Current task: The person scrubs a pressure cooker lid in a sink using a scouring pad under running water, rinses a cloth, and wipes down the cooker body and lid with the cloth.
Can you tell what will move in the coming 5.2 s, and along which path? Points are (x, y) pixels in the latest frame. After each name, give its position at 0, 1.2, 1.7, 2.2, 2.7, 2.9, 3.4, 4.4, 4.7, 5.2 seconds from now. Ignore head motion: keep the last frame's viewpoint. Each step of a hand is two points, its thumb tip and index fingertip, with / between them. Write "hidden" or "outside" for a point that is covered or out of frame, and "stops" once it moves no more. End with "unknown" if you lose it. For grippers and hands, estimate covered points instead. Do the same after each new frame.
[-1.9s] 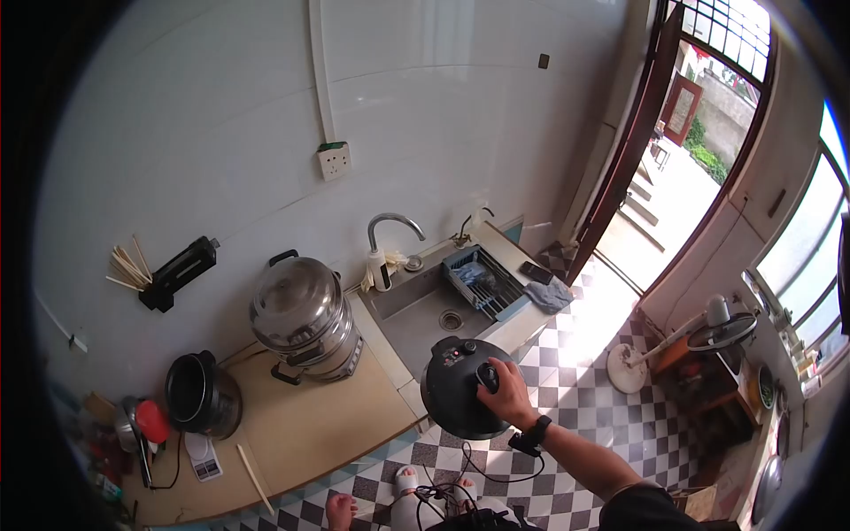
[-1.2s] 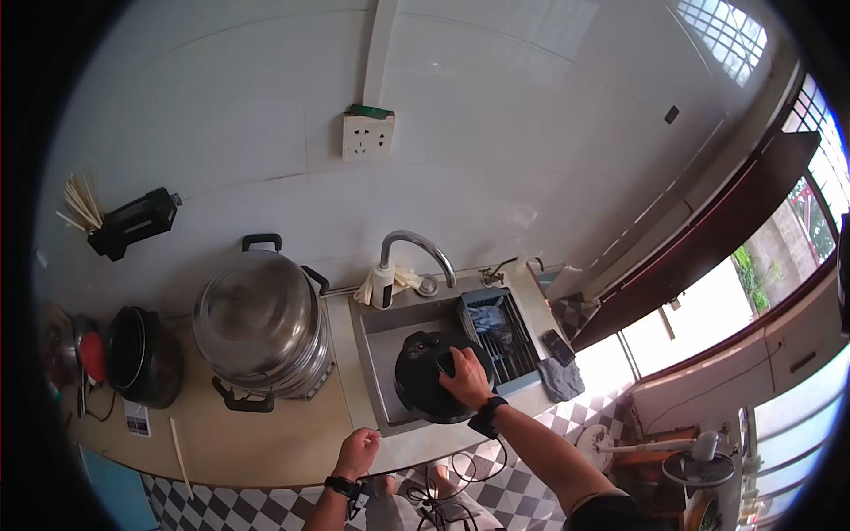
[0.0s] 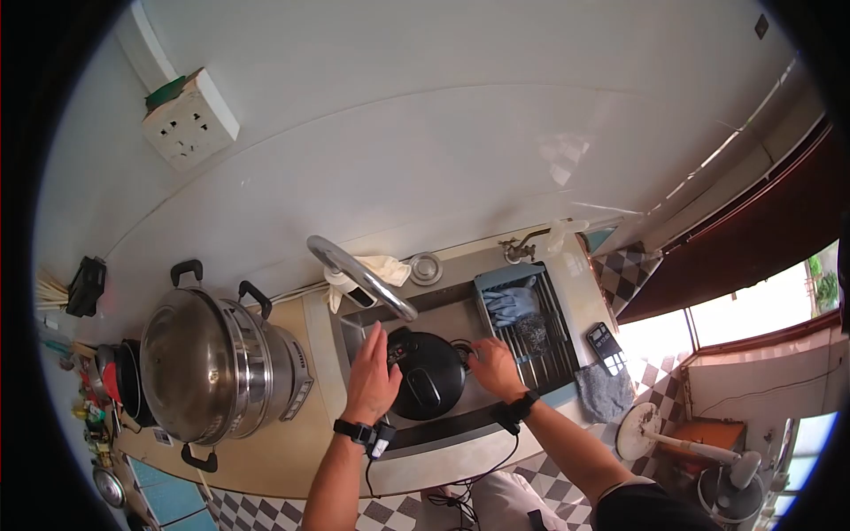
steel wool scouring pad: hidden (432, 346) (425, 339) (430, 341) (448, 353) (446, 351) (459, 357) (450, 377) (454, 363) (447, 361)
left hand: (395, 367)/(383, 332) (399, 345)/(399, 313) (389, 338)/(395, 305) (396, 334)/(405, 326) (430, 338)/(436, 326) (394, 308)/(396, 302) (407, 355)/(406, 331) (422, 400)/(422, 378) (437, 390)/(410, 368) (437, 392)/(417, 358)
right hand: (471, 361)/(475, 345) (446, 347)/(443, 334) (437, 335)/(429, 325) (442, 338)/(432, 330) (453, 348)/(450, 338) (453, 344)/(446, 340) (453, 354)/(455, 345) (452, 384)/(445, 375) (454, 375)/(446, 363) (445, 363)/(443, 360)

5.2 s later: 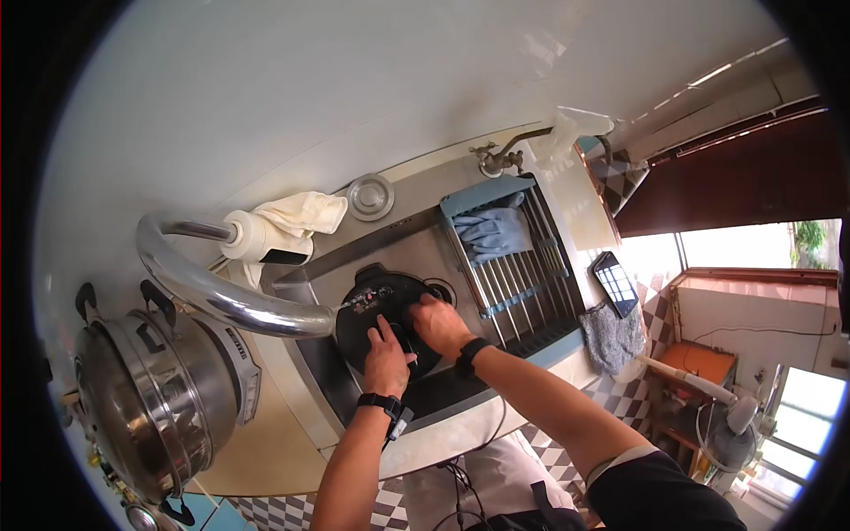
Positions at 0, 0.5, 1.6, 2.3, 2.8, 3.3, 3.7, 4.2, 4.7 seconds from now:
steel wool scouring pad: (417, 315) (408, 270) (404, 289) (417, 302) (447, 343) (465, 350) stops
left hand: (410, 356)/(379, 317) (412, 356)/(377, 316) (413, 355)/(377, 316) (409, 353)/(373, 316) (344, 299)/(324, 263) (336, 273)/(330, 235) (340, 278)/(336, 242) (327, 272)/(331, 236) (328, 272)/(328, 236)
right hand: (416, 318)/(413, 313) (405, 286)/(407, 282) (411, 303)/(408, 300) (418, 317)/(415, 313) (456, 357)/(450, 341) (464, 372)/(463, 359) stops

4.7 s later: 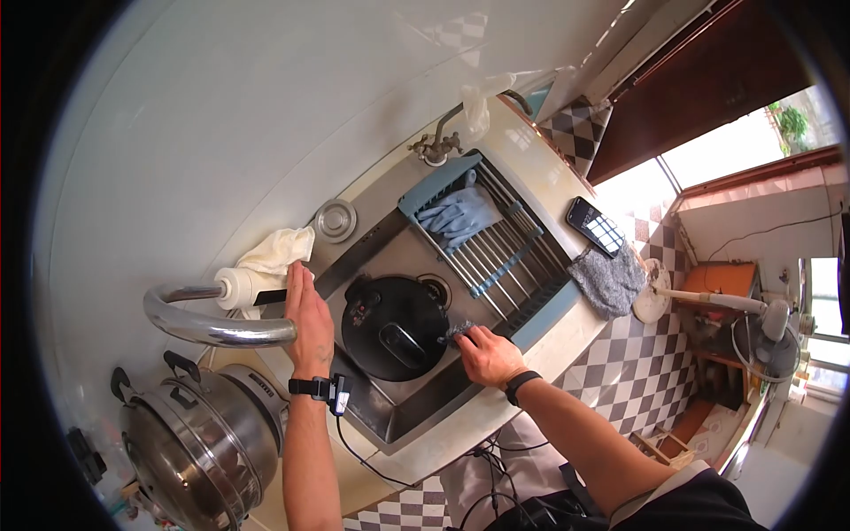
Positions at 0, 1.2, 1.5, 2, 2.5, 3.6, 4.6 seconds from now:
steel wool scouring pad: (460, 332) (450, 334) (418, 325) (408, 284) (439, 329) (427, 310) (405, 334)
left hand: (314, 297)/(304, 266) (398, 361)/(398, 335) (405, 360)/(401, 336) (402, 358)/(401, 336) (409, 362)/(405, 334) (411, 339)/(401, 313) (412, 346)/(402, 320)
right hand: (467, 351)/(460, 339) (455, 339)/(445, 324) (424, 329)/(413, 318) (416, 307)/(404, 299) (445, 326)/(434, 319) (436, 314)/(427, 309) (453, 354)/(451, 326)

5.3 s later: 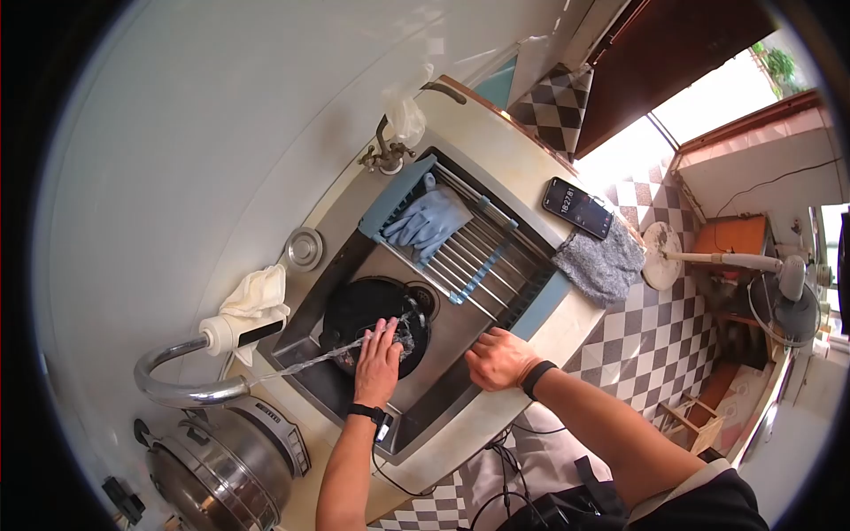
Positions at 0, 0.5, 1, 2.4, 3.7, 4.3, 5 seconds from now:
black pressure cooker lid: (376, 331) (380, 332) (381, 348) (375, 347) (383, 351) stops
steel wool scouring pad: (397, 332) (400, 302) (419, 332) (378, 308) (396, 321) (394, 306) (392, 289)
left hand: (397, 353)/(396, 344) (398, 314)/(393, 301) (434, 361)/(436, 335) (404, 367)/(366, 345) (382, 362)/(377, 343) stops
right hand: (473, 368)/(483, 361) (474, 369)/(483, 361) (473, 370)/(480, 361) (393, 326)/(382, 313) (409, 328)/(394, 319) (404, 322)/(393, 313) (411, 304)/(406, 293)

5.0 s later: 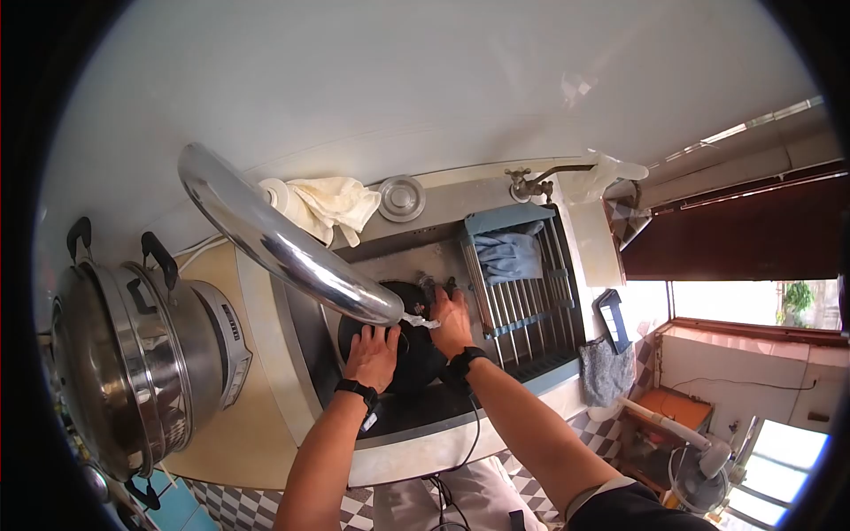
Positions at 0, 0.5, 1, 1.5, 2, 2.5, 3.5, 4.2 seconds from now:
black pressure cooker lid: (393, 336) (397, 335) (398, 335) (400, 337) (407, 344) (407, 344) (412, 341) (446, 331)
steel wool scouring pad: (438, 289) (450, 314) (423, 296) (415, 308) (414, 290) (412, 313) (368, 296) (418, 303)
left hand: (386, 350)/(394, 327) (387, 353)/(394, 329) (385, 356)/(391, 328) (395, 361)/(383, 319) (405, 309)/(427, 289) (384, 321)/(417, 303) (372, 310)/(367, 287) (412, 319)/(418, 287)
right hand: (444, 313)/(445, 300) (449, 327)/(450, 322) (417, 320)/(422, 307) (424, 365)/(413, 332) (473, 402)/(485, 404) (474, 403)/(485, 405) (377, 369)/(380, 348) (421, 355)/(457, 331)

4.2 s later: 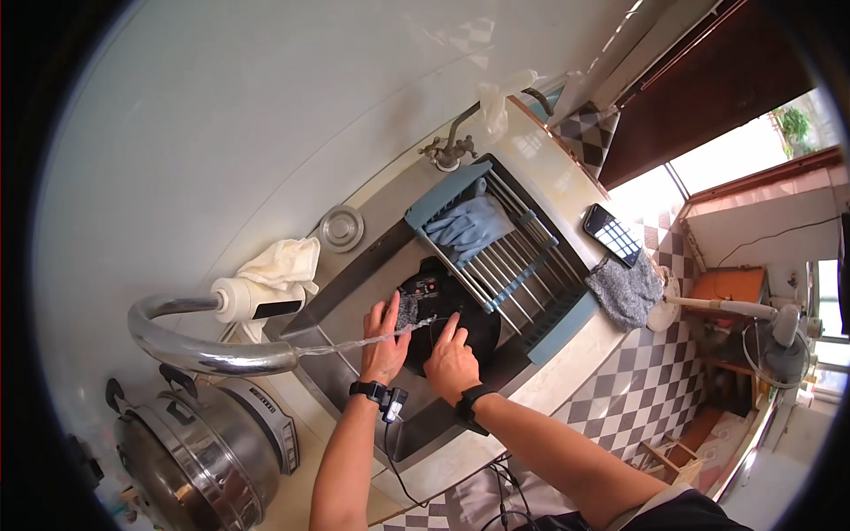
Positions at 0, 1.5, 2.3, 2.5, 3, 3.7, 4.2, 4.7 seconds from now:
black pressure cooker lid: (446, 323) (437, 323) (437, 324) (436, 323) (436, 323) (431, 322) (431, 325) (427, 328)
steel wool scouring pad: (402, 312) (405, 329) (406, 307) (405, 345) (387, 327) (397, 345) (386, 370) (388, 342)
left hand: (407, 327)/(397, 297) (407, 343)/(419, 323) (408, 324)/(405, 311) (415, 354)/(412, 348) (401, 340)/(400, 332) (408, 353)/(406, 346) (388, 367)/(388, 366) (397, 354)/(397, 334)
right hand: (432, 355)/(456, 319) (433, 357)/(447, 322) (432, 357)/(445, 323) (429, 356)/(446, 323) (431, 356)/(445, 321) (429, 357)/(442, 321) (425, 352)/(444, 321) (406, 344)/(441, 331)

